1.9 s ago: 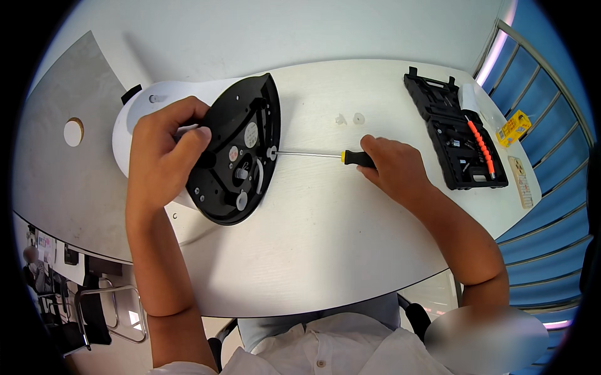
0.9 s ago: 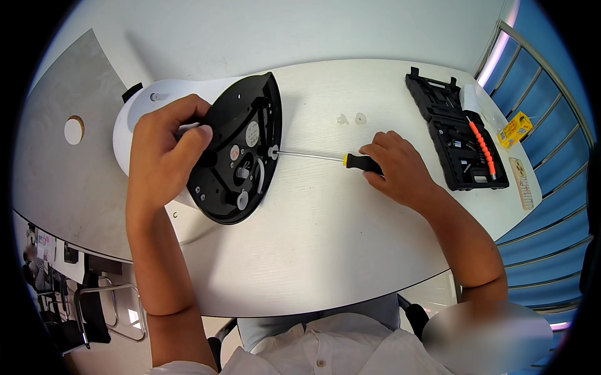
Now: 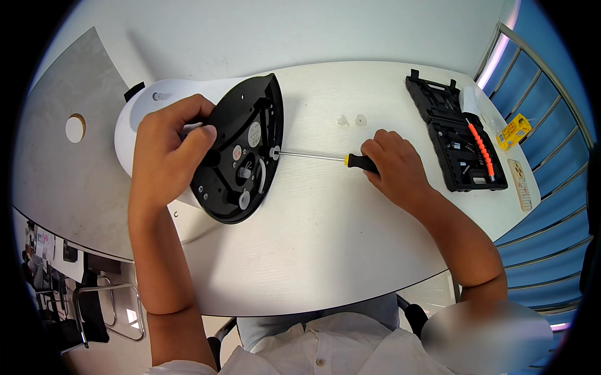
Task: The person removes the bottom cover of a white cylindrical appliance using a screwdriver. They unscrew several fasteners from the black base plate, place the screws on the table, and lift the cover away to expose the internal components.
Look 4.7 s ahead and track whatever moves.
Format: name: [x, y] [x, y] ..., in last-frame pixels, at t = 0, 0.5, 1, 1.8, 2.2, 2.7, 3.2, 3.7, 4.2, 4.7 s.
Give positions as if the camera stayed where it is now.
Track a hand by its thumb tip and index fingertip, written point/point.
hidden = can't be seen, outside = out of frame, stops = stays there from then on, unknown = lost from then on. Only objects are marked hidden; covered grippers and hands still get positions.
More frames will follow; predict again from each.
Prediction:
white appliance with black base: [208, 146] [202, 147] [191, 147] [183, 148] [183, 150] [182, 152] [182, 151] [186, 151] [203, 148] [204, 148]
screwdriver with black and yellow handle: [347, 160] [371, 129] [295, 125] [295, 122] [295, 124] [307, 123] [321, 121] [358, 114] [354, 160] [348, 166]
translucent suction cup foot: [275, 152] [275, 152] [273, 154] [275, 154] [275, 158] [288, 156] [309, 151] [330, 149] [350, 147] [350, 147]
left hand: [205, 131]/[206, 129] [208, 132]/[211, 127] [211, 132]/[215, 127] [211, 133]/[215, 130] [213, 134]/[212, 131] [213, 135]/[218, 132] [211, 135]/[215, 131] [209, 136]/[215, 128] [205, 131]/[206, 129] unknown
right hand: [370, 169]/[369, 156] [368, 156]/[379, 148] [277, 154]/[283, 145] [282, 154]/[284, 150] [282, 154]/[285, 153] [296, 152]/[298, 152] [314, 151]/[318, 148] [362, 137]/[367, 136] [376, 173]/[370, 163] [372, 179]/[364, 168]

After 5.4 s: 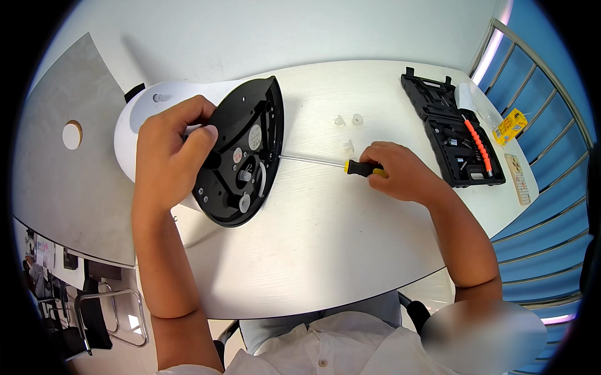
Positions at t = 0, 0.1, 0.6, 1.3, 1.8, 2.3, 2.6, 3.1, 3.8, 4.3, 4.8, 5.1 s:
screwdriver with black and yellow handle: [347, 166] [346, 166] [347, 162] [346, 160] [346, 160] [347, 162] [347, 161] [347, 159] [396, 139] [430, 135] [429, 136] [415, 153]
translucent suction cup foot: [348, 146] [348, 146] [348, 146] [348, 146] [348, 146] [348, 146] [348, 146] [348, 146] [348, 146] [348, 146] [339, 142] [316, 175]
small metal screw: hidden hidden hidden hidden hidden hidden hidden hidden [312, 133] [361, 123] [354, 129] [326, 168]
right hand: [376, 178]/[369, 168] [375, 178]/[368, 167] [372, 173]/[372, 162] [368, 171]/[370, 159] [368, 176]/[371, 158] [369, 178]/[372, 162] [370, 174]/[369, 158] [366, 170]/[366, 156] [418, 147]/[414, 139] [448, 141]/[445, 138] [446, 143]/[441, 139] [443, 158]/[430, 152]

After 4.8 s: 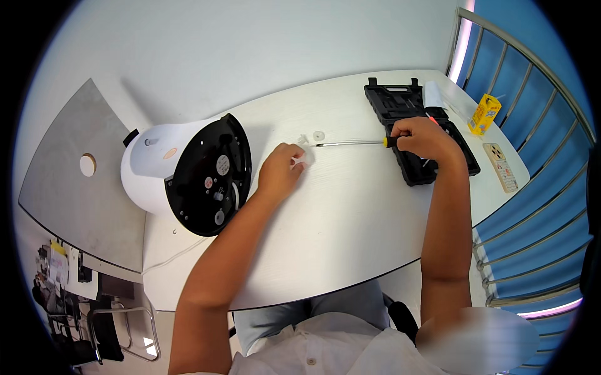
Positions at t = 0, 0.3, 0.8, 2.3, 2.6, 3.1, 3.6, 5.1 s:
screwdriver with black and yellow handle: [385, 142] [367, 159] [357, 168] [334, 165] [334, 164] [335, 146] [294, 198] [305, 186]
translucent suction cup foot: [303, 159] [277, 189] [272, 200] [249, 195] [246, 194] [253, 194] [273, 210] [275, 209]
small metal screw: [313, 146] [286, 182] [279, 197] hidden hidden hidden hidden hidden
left hand: [302, 166]/[300, 157] [283, 194]/[272, 186] [278, 206]/[268, 198] [268, 196]/[251, 175] [264, 195]/[259, 184] [263, 195]/[258, 177] [282, 217]/[273, 176] [278, 206]/[281, 209]
right hand: [402, 145]/[398, 142] [394, 160]/[383, 156] [380, 166]/[372, 158] [355, 168]/[346, 156] [355, 167]/[345, 156] [341, 165]/[341, 156] [285, 215]/[289, 203] [291, 209]/[294, 205]

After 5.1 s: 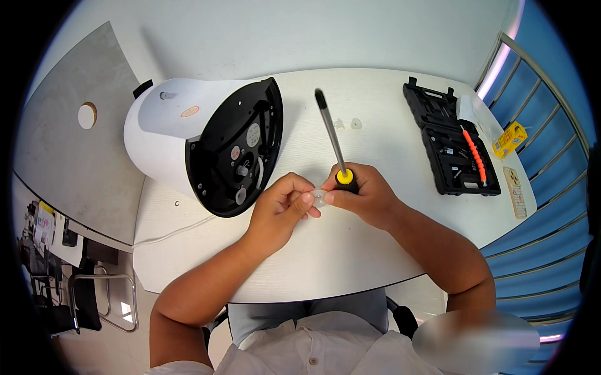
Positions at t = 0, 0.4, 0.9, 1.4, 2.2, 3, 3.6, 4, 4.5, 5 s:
screwdriver with black and yellow handle: [344, 175] [342, 171] [341, 168] [340, 173] [320, 196] [361, 140] [394, 115] [366, 166] [340, 187] [331, 187]
translucent suction cup foot: [318, 198] [316, 192] [317, 190] [316, 194] hidden hidden [370, 126] stops
left hand: [312, 193]/[312, 196] [313, 200]/[305, 191] [315, 201]/[305, 185] [313, 198]/[311, 192] [307, 193]/[305, 190] [308, 188]/[312, 188] [292, 200]/[297, 188] [177, 116]/[188, 93] [200, 99]/[203, 110] [190, 101]/[199, 112]
right hand: [325, 199]/[327, 194] [325, 198]/[321, 189] [327, 194]/[323, 185] [322, 197]/[325, 190] [310, 211]/[320, 196] [359, 154]/[367, 146] [396, 135]/[399, 126] [390, 184]/[370, 162] [362, 195]/[363, 191] [353, 195]/[353, 191]

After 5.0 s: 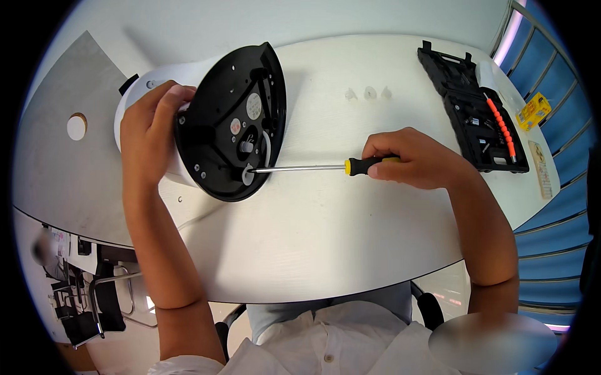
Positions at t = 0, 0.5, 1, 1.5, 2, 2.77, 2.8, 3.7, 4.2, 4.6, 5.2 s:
white appliance with black base: [200, 123] [205, 123] [208, 121] [213, 118] [211, 119] [192, 130] [192, 130] [169, 141] stops
screwdriver with black and yellow handle: [348, 167] [342, 171] [338, 175] [336, 184] [336, 187] [346, 168] [347, 170] [351, 161] [350, 173] [346, 168] [346, 163]
left hand: [170, 88]/[187, 98] [168, 86]/[184, 98] [163, 87]/[179, 96] [160, 85]/[179, 98] [160, 85]/[179, 98] [180, 80]/[189, 94] [182, 80]/[190, 95] [193, 76]/[188, 108] [185, 103]/[193, 101] stops
right hand: [374, 176]/[374, 170] [368, 182]/[369, 174] [369, 184]/[366, 167] [359, 186]/[369, 195] [357, 193]/[369, 203] [368, 183]/[372, 166] [369, 186]/[371, 168] [364, 177]/[373, 159] [373, 184]/[376, 185] [366, 182]/[370, 166] [367, 180]/[369, 159]

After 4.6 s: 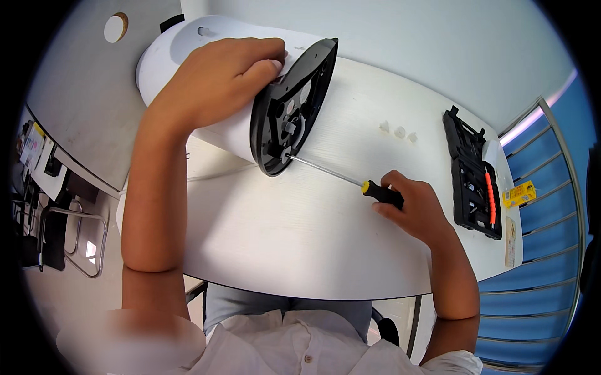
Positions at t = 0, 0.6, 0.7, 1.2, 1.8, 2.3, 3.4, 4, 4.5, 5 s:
left hand: [264, 65]/[272, 64] [270, 62]/[274, 69] [269, 62]/[273, 69] [271, 63]/[271, 68] [268, 64]/[272, 67] [272, 64]/[274, 66] [273, 64]/[275, 66] [277, 62]/[273, 68] [278, 62]/[274, 68] unknown

